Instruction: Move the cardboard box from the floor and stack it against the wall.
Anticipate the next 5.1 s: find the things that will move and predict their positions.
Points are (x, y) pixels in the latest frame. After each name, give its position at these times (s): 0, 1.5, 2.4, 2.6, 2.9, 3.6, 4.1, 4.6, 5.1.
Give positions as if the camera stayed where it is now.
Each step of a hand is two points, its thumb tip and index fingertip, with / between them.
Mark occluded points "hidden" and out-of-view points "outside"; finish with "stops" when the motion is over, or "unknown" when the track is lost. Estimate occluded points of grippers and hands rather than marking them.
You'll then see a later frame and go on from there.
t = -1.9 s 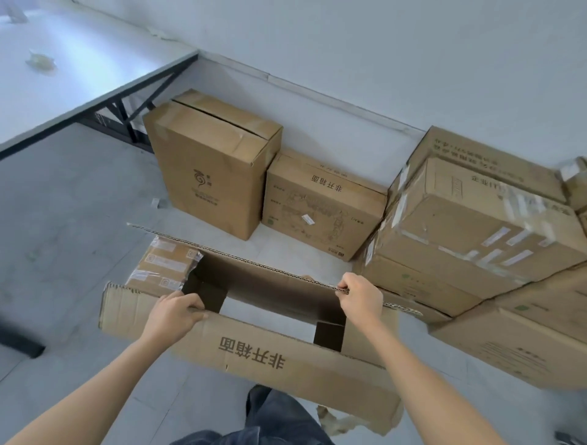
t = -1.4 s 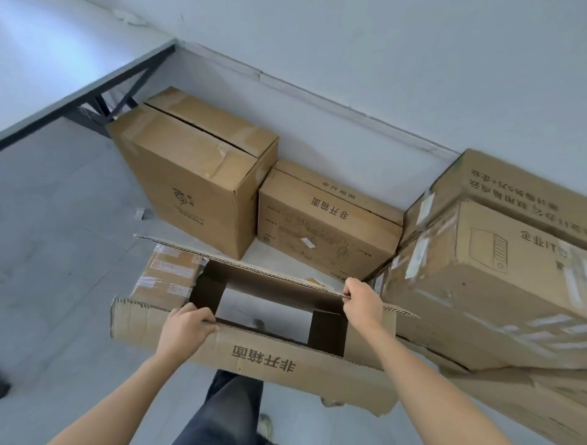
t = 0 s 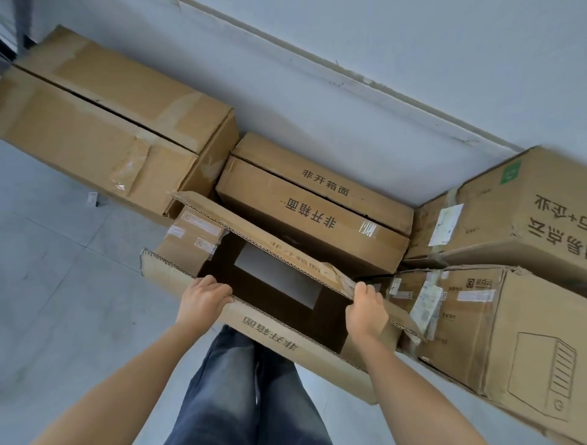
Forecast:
long narrow cardboard box with open flaps: (275, 289) (259, 291) (253, 295) (251, 299) (251, 299) (276, 277) (282, 265) (283, 261) (285, 257)
left hand: (232, 292)/(224, 299) (223, 299)/(209, 314) (229, 309)/(223, 331) (230, 327)/(231, 332) (217, 339)/(221, 346) (246, 304)/(249, 313) (259, 277)/(263, 288) (266, 308)/(262, 284) (265, 301)/(264, 283)
right hand: (353, 299)/(357, 287) (326, 344)/(317, 315) (323, 304)/(305, 286) (321, 310)/(305, 291) (325, 338)/(311, 310) (347, 273)/(338, 252) (343, 269)/(340, 252) (316, 302)/(326, 280) (322, 291)/(331, 270)

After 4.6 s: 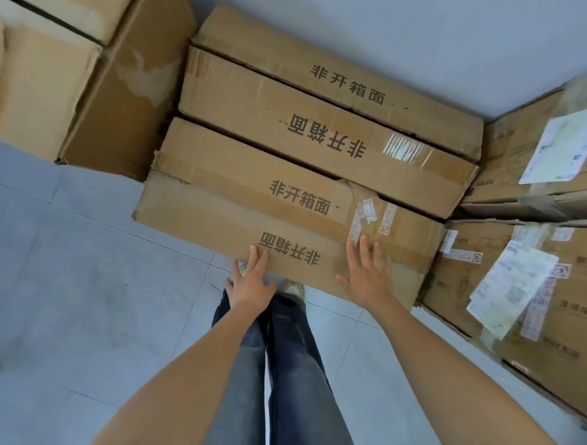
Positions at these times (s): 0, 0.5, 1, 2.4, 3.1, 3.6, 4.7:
long narrow cardboard box with open flaps: (289, 216) (292, 211) (293, 251) outside outside hidden hidden
left hand: (269, 280)/(261, 247) (267, 274)/(264, 246) (227, 279)/(223, 260) outside outside outside outside
right hand: (338, 269)/(351, 237) (347, 257)/(359, 226) (390, 291)/(397, 262) outside outside outside outside

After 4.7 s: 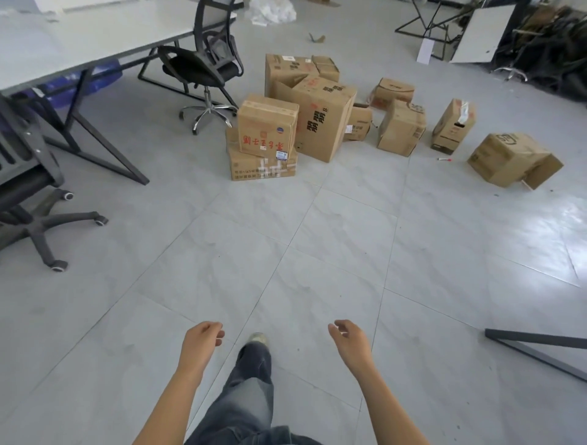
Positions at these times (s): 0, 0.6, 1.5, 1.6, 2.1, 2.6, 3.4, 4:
left hand: (219, 325)/(224, 329) (276, 206)/(279, 209) (349, 136)/(352, 139) (357, 130)/(359, 132) (371, 109)/(374, 108) (368, 81)/(372, 81) (331, 67)/(333, 66) (311, 69)/(315, 65)
right hand: (330, 324)/(334, 321) (346, 226)/(349, 231) (405, 155)/(404, 161) (409, 148)/(409, 153) (414, 125)/(413, 131) (400, 84)/(399, 89) (360, 69)/(359, 74) (337, 59)/(336, 64)

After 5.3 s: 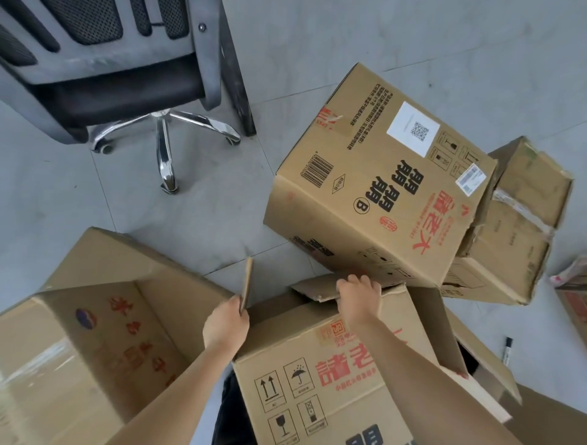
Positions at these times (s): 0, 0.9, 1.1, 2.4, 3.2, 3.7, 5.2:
large cardboard box with red and black characters: (326, 376) outside outside hidden hidden hidden hidden
left hand: (241, 304)/(240, 314) outside outside unknown
right hand: (345, 292)/(340, 284) outside outside unknown

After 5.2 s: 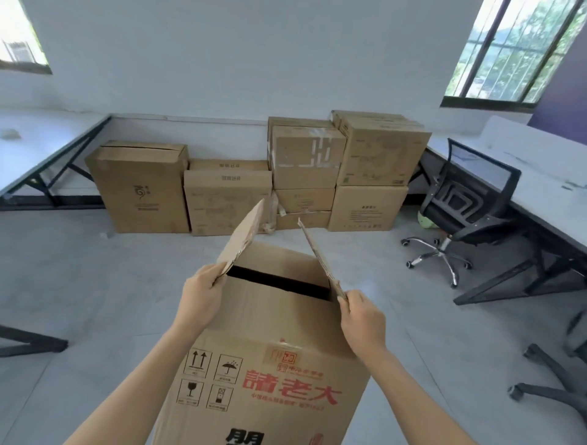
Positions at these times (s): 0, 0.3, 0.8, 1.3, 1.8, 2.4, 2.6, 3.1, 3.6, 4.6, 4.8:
large cardboard box with red and black characters: (268, 353) (290, 271) (295, 202) (289, 147) (271, 110) (243, 107) (241, 123) (242, 125) (231, 122) (238, 117) (239, 118)
left hand: (219, 275)/(229, 265) (238, 218)/(244, 208) (261, 170)/(263, 166) (256, 113)/(256, 110) (231, 85)/(237, 76) (221, 99)/(219, 98) (242, 125)/(235, 127) (236, 125)/(220, 140) (230, 132)/(221, 139) (239, 121)/(228, 133) (239, 120)/(229, 132)
right hand: (346, 284)/(348, 308) (338, 213)/(339, 236) (331, 177)/(335, 183) (322, 117)/(323, 131) (291, 78)/(291, 87) (255, 90)/(256, 94) (262, 123)/(257, 118) (261, 122)/(267, 123) (242, 111)/(246, 117) (252, 119)/(249, 116) (251, 120)/(248, 118)

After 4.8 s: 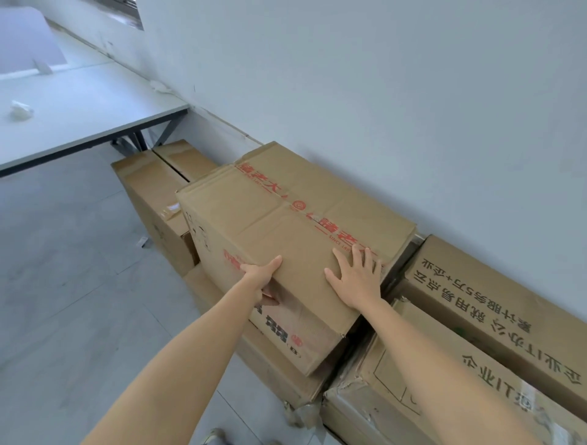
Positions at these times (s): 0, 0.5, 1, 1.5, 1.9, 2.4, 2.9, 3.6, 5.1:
large cardboard box with red and black characters: (292, 248) (304, 248) (287, 274) (287, 274) hidden hidden hidden hidden hidden
left hand: (283, 257)/(248, 267) (255, 295)/(233, 288) (93, 389)/(104, 385) unknown
right hand: (325, 267)/(334, 247) (339, 254)/(342, 241) (253, 281)/(255, 259) outside outside unknown

